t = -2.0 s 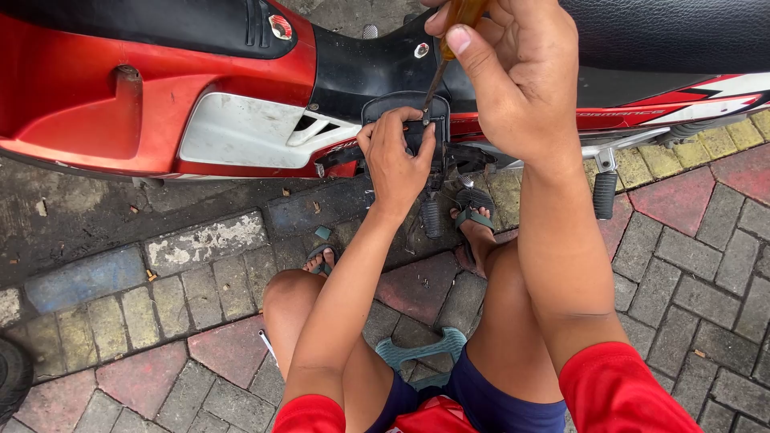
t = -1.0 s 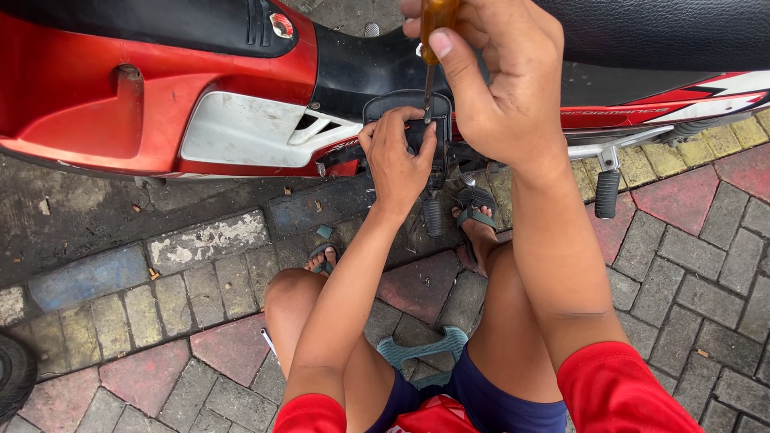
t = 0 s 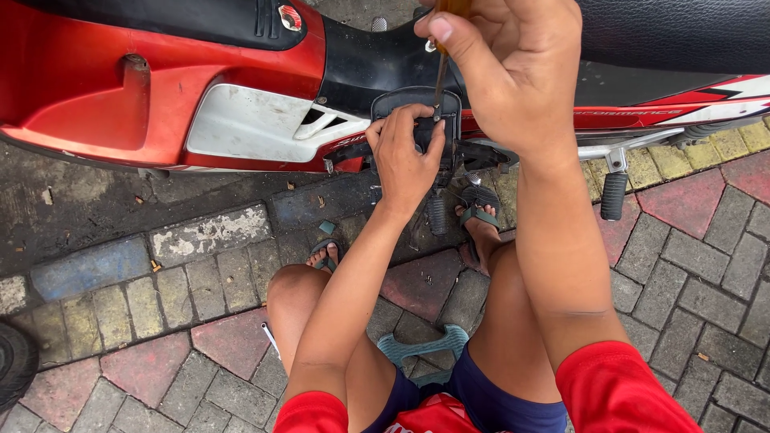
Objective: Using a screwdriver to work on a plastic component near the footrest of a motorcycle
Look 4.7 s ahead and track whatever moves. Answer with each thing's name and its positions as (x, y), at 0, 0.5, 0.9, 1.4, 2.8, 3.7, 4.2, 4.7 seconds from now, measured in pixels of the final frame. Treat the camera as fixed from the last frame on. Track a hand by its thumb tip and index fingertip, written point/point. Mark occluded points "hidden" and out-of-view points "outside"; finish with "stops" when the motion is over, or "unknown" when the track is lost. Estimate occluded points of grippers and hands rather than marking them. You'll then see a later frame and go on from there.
amber-handled screwdriver: (444, 54) (436, 51) (442, 16) (440, 35) (431, 7) (427, 10) (450, 5) (448, 48)
right hand: (436, 16)/outside (442, 8)/(434, 5) (420, 21)/outside (456, 2)/(422, 3) (440, 10)/outside (430, 16)/(416, 14) (428, 1)/(431, 5) (431, 2)/(444, 6)

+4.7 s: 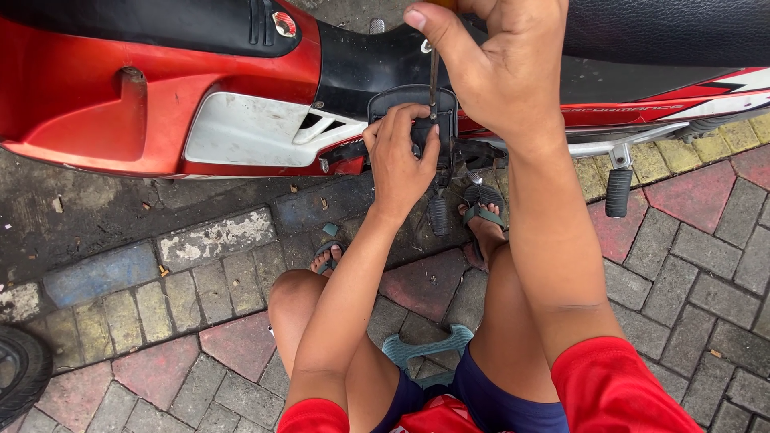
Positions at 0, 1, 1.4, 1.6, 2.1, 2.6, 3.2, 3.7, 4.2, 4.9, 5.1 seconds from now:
amber-handled screwdriver: (434, 51) (434, 9) (432, 42) (436, 17) (441, 45) (447, 48) (453, 32) (451, 6) (475, 28) (592, 278) (628, 306)
black plastic component with bracket arms: (420, 124) (419, 123) (419, 124) (419, 123) (419, 124) (420, 125) (423, 120) (402, 94) (406, 110) (444, 203) (446, 207)
left hand: (432, 129)/(429, 115) (432, 129)/(427, 115) (432, 130)/(429, 116) (432, 129)/(428, 115) (432, 130)/(429, 115) (432, 131)/(428, 117) (436, 138)/(430, 116) (416, 135)/(396, 118) (392, 119)/(385, 114) (427, 225)/(431, 206) (431, 230)/(433, 211)
right hand: (415, 5)/(428, 8) (408, 10)/(430, 9) (433, 4)/outside (404, 24)/outside outside (431, 8)/outside outside outside outside (668, 271)/(710, 247) (711, 323)/(752, 293)

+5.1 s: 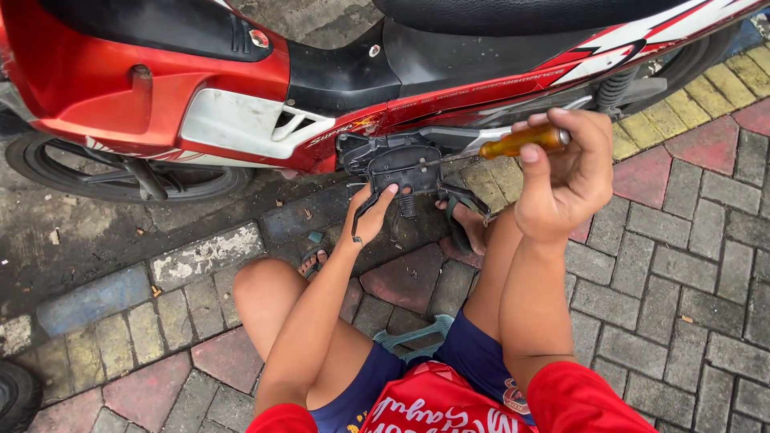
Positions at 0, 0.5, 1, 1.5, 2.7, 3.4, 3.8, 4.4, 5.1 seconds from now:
amber-handled screwdriver: (493, 149) (478, 152) (482, 145) (479, 144) (457, 168) (439, 156) (448, 156) (458, 162) (450, 162)
black plastic component with bracket arms: (404, 170) (410, 169) (410, 168) (410, 170) (418, 181) (395, 164) (393, 162) (406, 169) (407, 170)
left hand: (392, 187)/(395, 177) (398, 186)/(406, 178) (399, 185)/(411, 184) (398, 187)/(408, 183) (406, 198)/(416, 192) (385, 182)/(390, 176) (384, 180)/(391, 174) (399, 184)/(401, 174) (399, 184)/(403, 176)
right hand: (537, 143)/(554, 118) (512, 161)/(526, 145) (517, 153)/(528, 139) (510, 153)/(520, 135) (468, 180)/(468, 174) (461, 187)/(457, 178) (443, 179)/(463, 162) (436, 174)/(430, 172) (446, 177)/(436, 176)

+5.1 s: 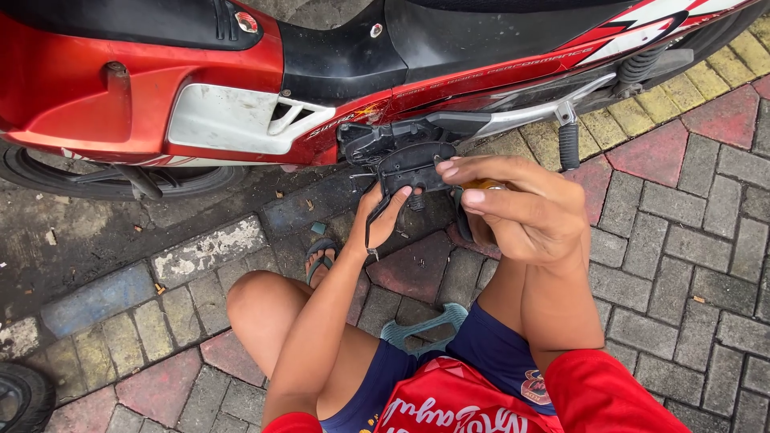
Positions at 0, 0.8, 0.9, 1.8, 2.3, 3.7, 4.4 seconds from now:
amber-handled screwdriver: (475, 184) (462, 175) (462, 175) (490, 194) (479, 198) (480, 189) (469, 175)
right hand: (470, 200)/(460, 202) (484, 183)/(468, 187) (483, 181)/(467, 186) (503, 218)/(490, 174) (482, 240)/(486, 195) (503, 216)/(489, 186) (502, 205)/(484, 178)

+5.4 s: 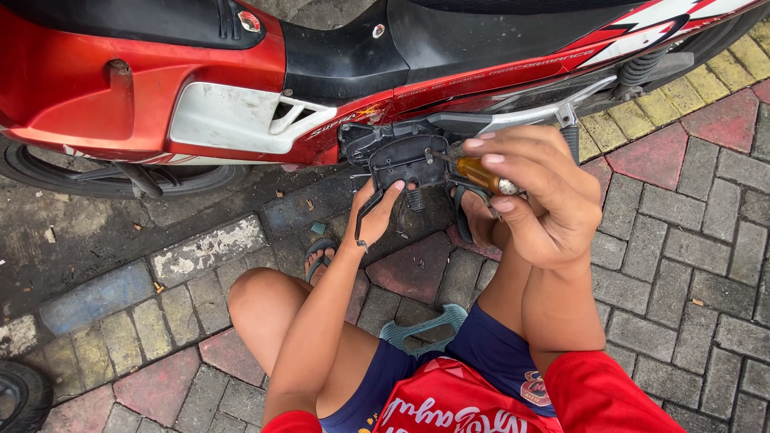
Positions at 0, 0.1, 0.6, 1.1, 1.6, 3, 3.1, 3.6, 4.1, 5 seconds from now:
amber-handled screwdriver: (470, 170) (471, 172) (473, 182) (485, 167) (473, 182) (510, 189) (505, 196) (517, 228) (513, 197) (521, 178)
black plastic component with bracket arms: (408, 162) (409, 164) (415, 166) (414, 165) (415, 166) (430, 176) (432, 176) (432, 177) (441, 180) (421, 165)
left hand: (398, 183)/(408, 176) (400, 184)/(411, 178) (406, 187)/(415, 180) (404, 187)/(414, 176) (405, 188)/(415, 177) (417, 196)/(425, 188) (418, 196)/(425, 186) (419, 195)/(427, 190) (426, 198)/(435, 196) (408, 184)/(417, 176)
right hand: (500, 200)/(484, 161) (498, 198)/(488, 172) (481, 212)/(500, 184) (495, 191)/(507, 162) (486, 221)/(488, 200) (532, 205)/(511, 180) (531, 223)/(505, 191) (535, 275)/(496, 220) (537, 253)/(527, 199) (556, 203)/(567, 167)

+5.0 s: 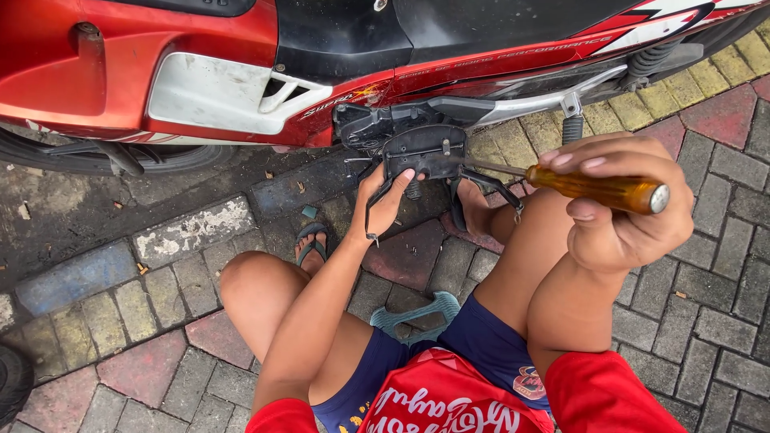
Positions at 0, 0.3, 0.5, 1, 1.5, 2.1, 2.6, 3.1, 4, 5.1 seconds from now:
amber-handled screwdriver: (541, 177) (540, 163) (536, 164) (519, 161) (515, 161) (517, 174) (488, 176) (486, 174) (492, 173) (487, 180)
left hand: (409, 173)/(419, 164) (407, 171)/(413, 157) (404, 169)/(410, 155) (406, 169)/(414, 158) (406, 170)/(413, 158) (405, 170)/(415, 162) (404, 169)/(413, 161) (399, 168)/(405, 154) stops
right hand: (582, 207)/(592, 167) (550, 171)/(569, 151) (540, 173)/(559, 151) (522, 171)/(538, 148) (519, 173)/(536, 149) (516, 195)/(519, 184) (506, 235)/(509, 219) (528, 209)/(506, 202) (527, 196)/(513, 196) (520, 223)/(504, 184)

